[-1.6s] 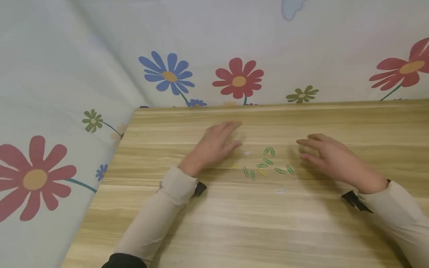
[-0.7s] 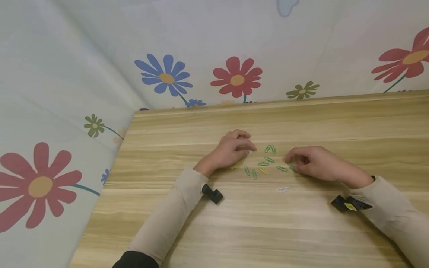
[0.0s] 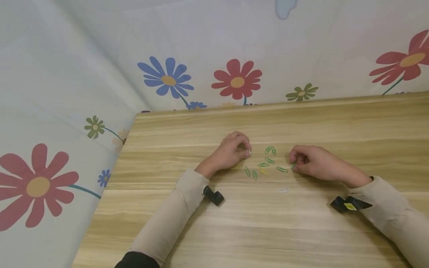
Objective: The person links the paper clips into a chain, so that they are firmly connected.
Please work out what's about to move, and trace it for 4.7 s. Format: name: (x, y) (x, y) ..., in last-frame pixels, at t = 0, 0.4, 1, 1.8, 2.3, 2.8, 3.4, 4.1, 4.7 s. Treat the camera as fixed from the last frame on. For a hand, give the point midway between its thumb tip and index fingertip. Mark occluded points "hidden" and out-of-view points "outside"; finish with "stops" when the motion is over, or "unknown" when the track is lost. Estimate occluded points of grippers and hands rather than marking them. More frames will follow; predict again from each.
white paper clip: (249, 152) (249, 144) (255, 106) (264, 115) hidden hidden hidden hidden hidden
green paper clip: (294, 166) (287, 146) (275, 108) (272, 118) (275, 120) (285, 111) (286, 109) (281, 111) (280, 112)
left hand: (244, 150) (242, 142) (246, 109) (255, 118) (249, 114) (251, 124) (240, 147) (237, 153) (236, 156)
right hand: (286, 166) (288, 158) (274, 116) (274, 126) (276, 125) (285, 119) (287, 115) (282, 118) (281, 119)

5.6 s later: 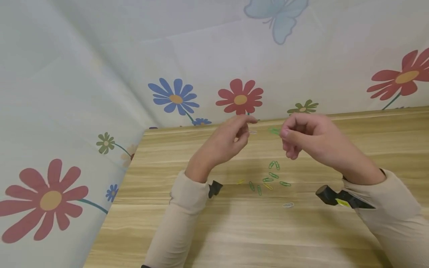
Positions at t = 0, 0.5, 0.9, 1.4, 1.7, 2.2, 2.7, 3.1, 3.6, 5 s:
white paper clip: (253, 132) (257, 133) (259, 135) (259, 135) (261, 135) (262, 136) (268, 139) (269, 142) (272, 139) (248, 132)
green paper clip: (275, 131) (265, 135) (265, 136) (266, 136) (268, 136) (271, 136) (276, 136) (276, 138) (278, 138) (256, 129)
left hand: (247, 130) (253, 122) (257, 122) (259, 124) (259, 123) (256, 133) (261, 143) (271, 148) (265, 144) (239, 140)
right hand: (275, 137) (267, 141) (268, 141) (268, 142) (271, 141) (273, 139) (277, 138) (277, 139) (279, 138) (274, 166)

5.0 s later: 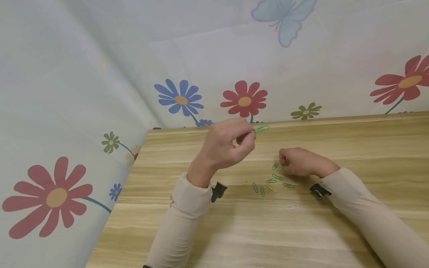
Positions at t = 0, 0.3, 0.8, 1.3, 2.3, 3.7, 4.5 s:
white paper clip: (254, 132) (255, 132) (256, 133) (256, 134) hidden (268, 156) (250, 149)
green paper clip: (262, 129) (263, 130) (263, 131) (263, 132) (269, 138) (272, 145) (255, 139)
green paper clip: (282, 165) (284, 163) (280, 154) (281, 140) (275, 134) (277, 139) (262, 125)
left hand: (245, 140) (246, 140) (247, 140) (246, 140) (250, 145) (266, 150) (254, 138)
right hand: (277, 167) (282, 170) (277, 156) (277, 139) (274, 135) (275, 139) (269, 162)

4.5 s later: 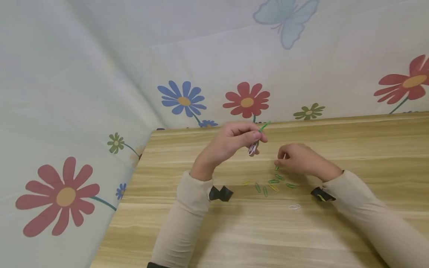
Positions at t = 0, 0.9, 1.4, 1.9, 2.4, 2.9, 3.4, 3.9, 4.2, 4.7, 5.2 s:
white paper clip: (252, 150) (250, 151) (251, 152) (252, 152) (253, 153) (254, 154) (255, 155) (255, 155) (255, 154) (255, 159) hidden
green paper clip: (264, 126) (264, 130) (265, 132) (268, 132) (269, 133) (271, 135) (271, 135) (270, 135) (271, 135) (274, 139) (276, 142)
green paper clip: (277, 167) (278, 168) (280, 168) (283, 167) (285, 166) (287, 166) (286, 163) (285, 159) (285, 154) (289, 132) (281, 136)
left hand: (256, 139) (255, 142) (256, 144) (259, 144) (260, 145) (261, 146) (261, 146) (261, 146) (261, 145) (262, 149) (263, 153)
right hand: (271, 162) (273, 167) (276, 167) (277, 166) (277, 166) (279, 167) (282, 171) (283, 160) (284, 154) (279, 135) (278, 136)

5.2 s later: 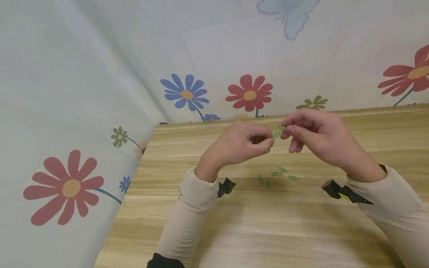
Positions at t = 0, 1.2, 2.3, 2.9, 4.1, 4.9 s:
green paper clip: (282, 128) (286, 138) (266, 121) (264, 119) (283, 134) (287, 137)
green paper clip: (282, 170) (282, 170) (282, 170) (283, 169) (293, 134) (295, 135)
left hand: (264, 146) (281, 144) (254, 128) (254, 125) (270, 139) (274, 143)
right hand: (279, 129) (281, 138) (279, 157) (279, 167) (288, 139) (291, 140)

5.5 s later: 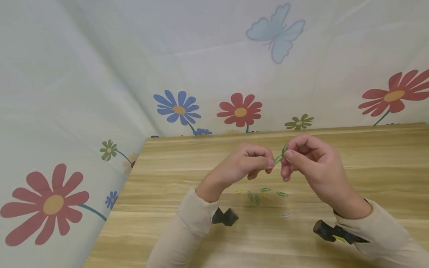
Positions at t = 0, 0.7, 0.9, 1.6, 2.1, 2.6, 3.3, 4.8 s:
green paper clip: (278, 159) hidden hidden hidden hidden hidden hidden (256, 169)
green paper clip: (285, 150) (280, 154) (272, 147) (246, 130) (253, 131) (257, 135) (268, 150) (271, 159)
green paper clip: (265, 190) (265, 190) (265, 190) (265, 190) (265, 191) (265, 193) (268, 170) (287, 158)
left hand: (264, 166) (267, 163) (257, 155) (240, 141) (242, 143) (246, 145) (257, 156) (269, 158)
right hand: (280, 154) (280, 158) (276, 158) (262, 188) (263, 189) (264, 189) (268, 172) (286, 154)

